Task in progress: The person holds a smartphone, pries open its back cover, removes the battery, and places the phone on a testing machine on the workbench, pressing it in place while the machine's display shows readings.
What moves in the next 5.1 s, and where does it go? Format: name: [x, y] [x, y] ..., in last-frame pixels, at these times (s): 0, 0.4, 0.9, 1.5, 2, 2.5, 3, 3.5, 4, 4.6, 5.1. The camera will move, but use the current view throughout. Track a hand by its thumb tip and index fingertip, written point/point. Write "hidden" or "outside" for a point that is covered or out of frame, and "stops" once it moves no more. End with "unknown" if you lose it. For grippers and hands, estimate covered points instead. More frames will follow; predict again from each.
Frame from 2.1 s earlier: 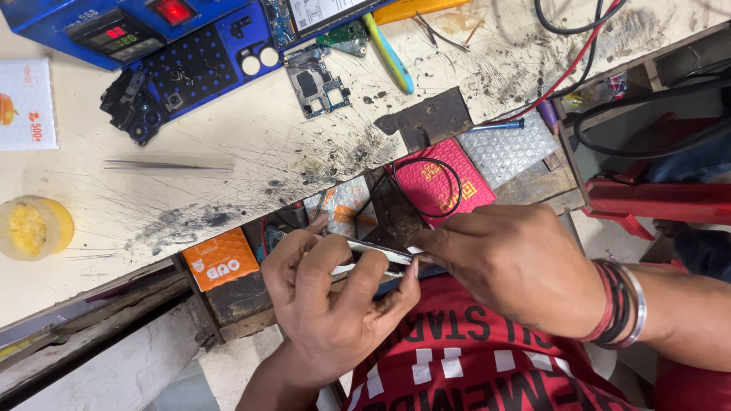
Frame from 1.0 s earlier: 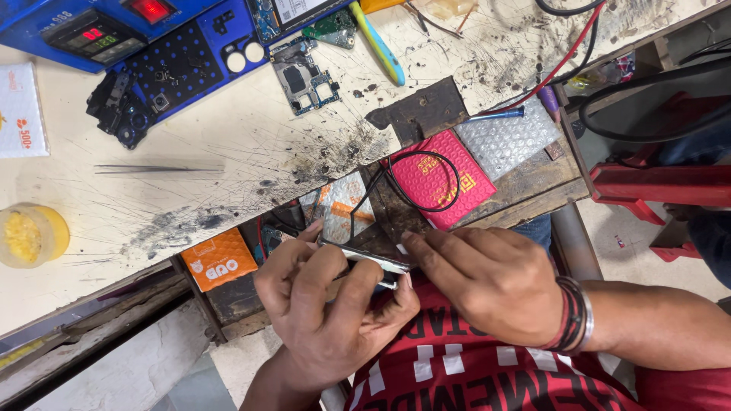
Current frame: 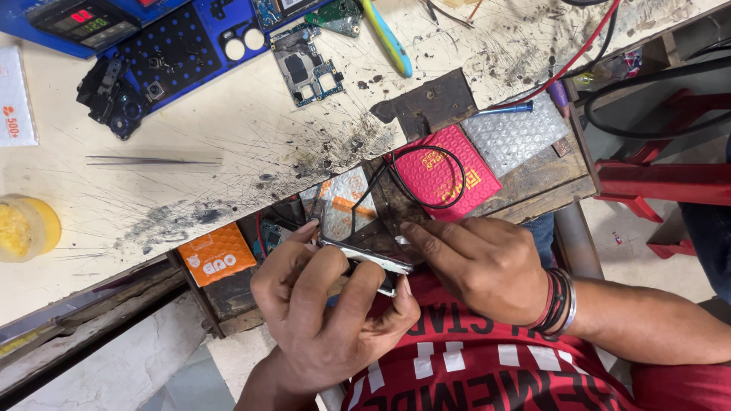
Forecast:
smartphone with yellow-edged battery: [368, 253] [371, 255] [373, 257] [372, 258] [372, 260] [373, 260] [372, 260] [374, 258] [374, 251] [375, 248] [375, 233]
black phone back cover: [379, 284] [382, 286] [382, 288] [379, 290] [378, 291] [374, 289] [362, 280] [357, 278] [353, 273] [352, 269] [351, 258]
white utility knife: [403, 240] [401, 239] [408, 240] [401, 238] [401, 239] [401, 239] [395, 235] [400, 235] [394, 231] [397, 229] [420, 199]
left hand: [398, 273]/[374, 260] [402, 278]/[373, 269] [401, 284]/[376, 271] [398, 285]/[373, 271] [397, 284]/[374, 272] [396, 288]/[374, 269] [394, 287]/[373, 269] [395, 290]/[379, 270] [393, 290]/[378, 266] [389, 293]/[380, 261] [383, 294]/[384, 256]
right hand: [436, 260]/[412, 223] [432, 262]/[412, 224] [437, 257]/[411, 230] [430, 257]/[409, 222] [427, 259]/[410, 229] [426, 256]/[406, 226] [421, 256]/[403, 221] [412, 248]/[400, 228] [420, 248]/[400, 217] [406, 240]/[396, 226] [438, 217]/[417, 175]

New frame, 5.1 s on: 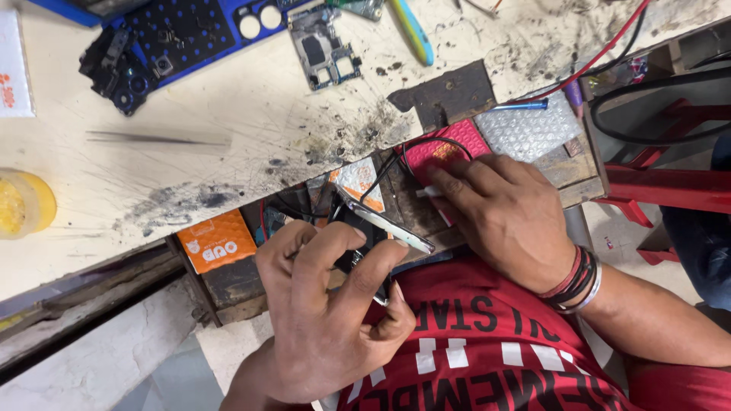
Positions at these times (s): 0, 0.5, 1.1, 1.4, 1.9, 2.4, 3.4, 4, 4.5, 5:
smartphone with yellow-edged battery: [386, 225] [387, 216] [389, 212] [390, 212] [398, 189] [407, 179] [472, 138] [474, 147] [476, 152] [488, 148]
black phone back cover: [361, 249] [362, 240] [359, 245] [355, 248] [344, 253] [332, 263] [335, 238] [332, 245] [326, 253] [298, 261]
white utility knife: [432, 192] [466, 162] stops
left hand: [390, 286]/[396, 248] [396, 279]/[396, 250] [391, 278]/[362, 263] [386, 283]/[354, 270] [364, 298]/[328, 291] [350, 319]/[292, 320] [307, 289]/[285, 241] [306, 272]/[310, 252] [297, 277]/[299, 257] [262, 283]/[268, 266]
right hand: [445, 212]/[427, 168] [400, 239]/[384, 201] [396, 228]/[384, 199] [397, 228]/[385, 199] [399, 219]/[404, 212] [415, 210]/[461, 232] [506, 159]/[476, 181] [500, 167]/[464, 169] [497, 172]/[471, 188] [520, 160]/[493, 167]

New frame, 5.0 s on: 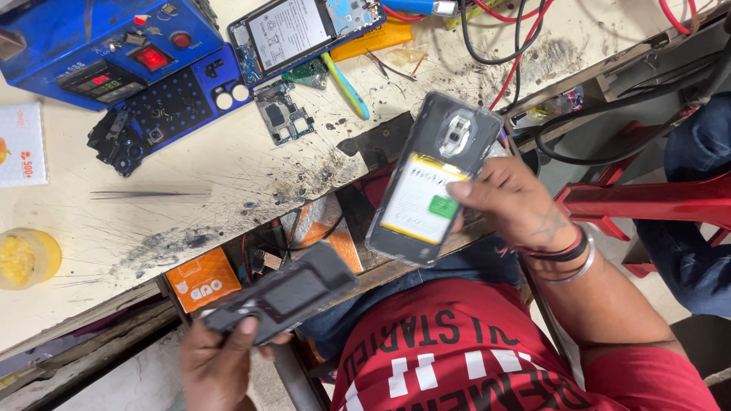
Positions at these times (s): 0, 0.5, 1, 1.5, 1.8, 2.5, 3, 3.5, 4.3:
smartphone with yellow-edged battery: [433, 180] [469, 180] [477, 179] [474, 215] [510, 206] [490, 221] [455, 228] [425, 221] [449, 204]
black phone back cover: [280, 297] [170, 277] [50, 199] [46, 168] stops
left hand: [245, 318]/[251, 303] [133, 309]/[114, 284] outside [38, 256]/outside outside/[395, 387] [448, 396]/[445, 379] [345, 261]/[343, 245] [340, 245]/[321, 205] [287, 269]/[342, 240]
right hand: [459, 188]/[441, 196] [494, 168]/[468, 169] [503, 163]/[484, 173] [501, 197]/[488, 212] [535, 182]/[518, 202] [514, 197]/[495, 212] [469, 202]/[467, 227] [428, 197]/[424, 211] [449, 182]/[453, 189]

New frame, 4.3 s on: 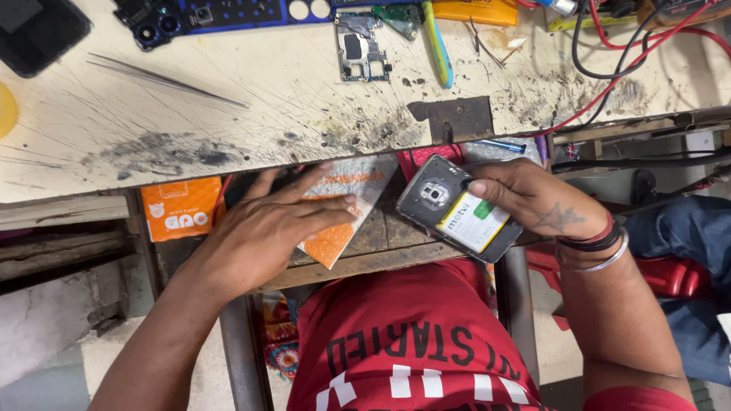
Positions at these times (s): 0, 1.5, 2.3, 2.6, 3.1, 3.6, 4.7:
smartphone with yellow-edged battery: [463, 211] [377, 217] [350, 210] [349, 206] [349, 209] [350, 207] [357, 210]
white utility knife: [430, 185] [430, 185] [430, 185] hidden hidden hidden [483, 191]
orange and white bubble packet: [343, 208] [323, 217] [302, 241] [319, 220] [343, 188] [343, 188] hidden
left hand: [281, 230]/[349, 216] [331, 265]/[334, 165] [330, 263]/[317, 188] [331, 262]/[315, 188] [316, 269]/[304, 198] [321, 268]/[307, 192] [328, 261]/[316, 191]
right hand: [473, 190]/[468, 198] [370, 202]/[372, 187] [382, 256]/[355, 184] [419, 235]/[409, 180] [435, 229]/[421, 180] [436, 222]/[425, 190] [498, 201]/[498, 180]

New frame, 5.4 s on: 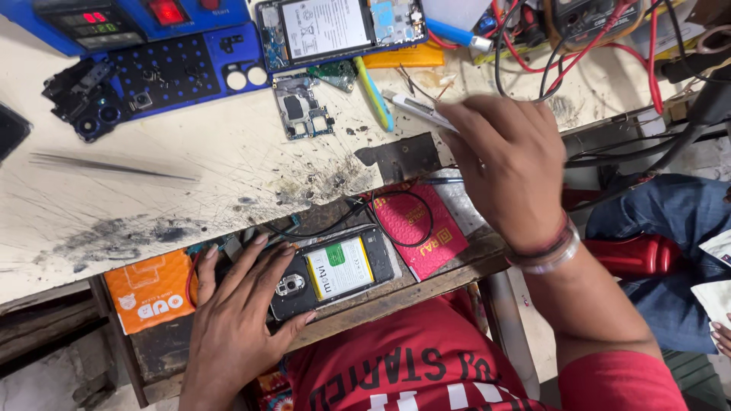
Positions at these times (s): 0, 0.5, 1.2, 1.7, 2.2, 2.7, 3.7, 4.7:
small blue screwdriver: [443, 180] [442, 186] [423, 240] [404, 244] [428, 246] [426, 256] stops
right hand: [452, 139]/[450, 115] [469, 198]/[459, 185] [457, 243]/[434, 229] [427, 251]/[414, 233] [436, 248]/[436, 238] [434, 257]/[433, 245] [431, 260]/[432, 249] [430, 263]/[432, 251]

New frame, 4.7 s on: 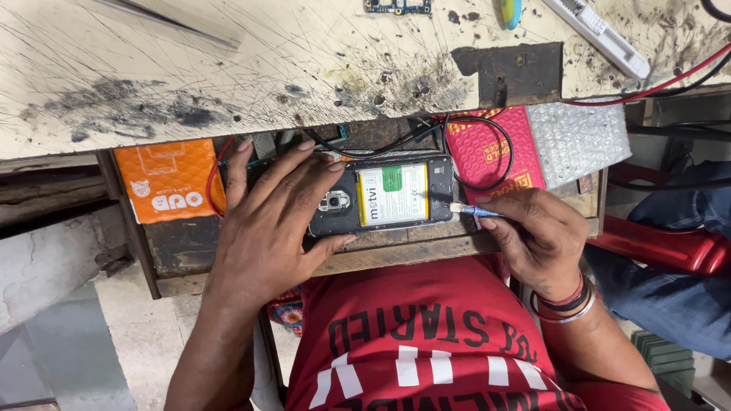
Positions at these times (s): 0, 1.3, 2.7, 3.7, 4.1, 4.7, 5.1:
small blue screwdriver: [479, 211] [472, 211] [472, 211] [435, 189] [431, 184] [388, 171] [334, 156]
right hand: [483, 216]/[490, 202] [480, 216]/[488, 203] [479, 214]/[487, 203] [453, 199]/[443, 178] [450, 197]/[442, 174] [435, 194]/[399, 167] [389, 207]/[388, 191]

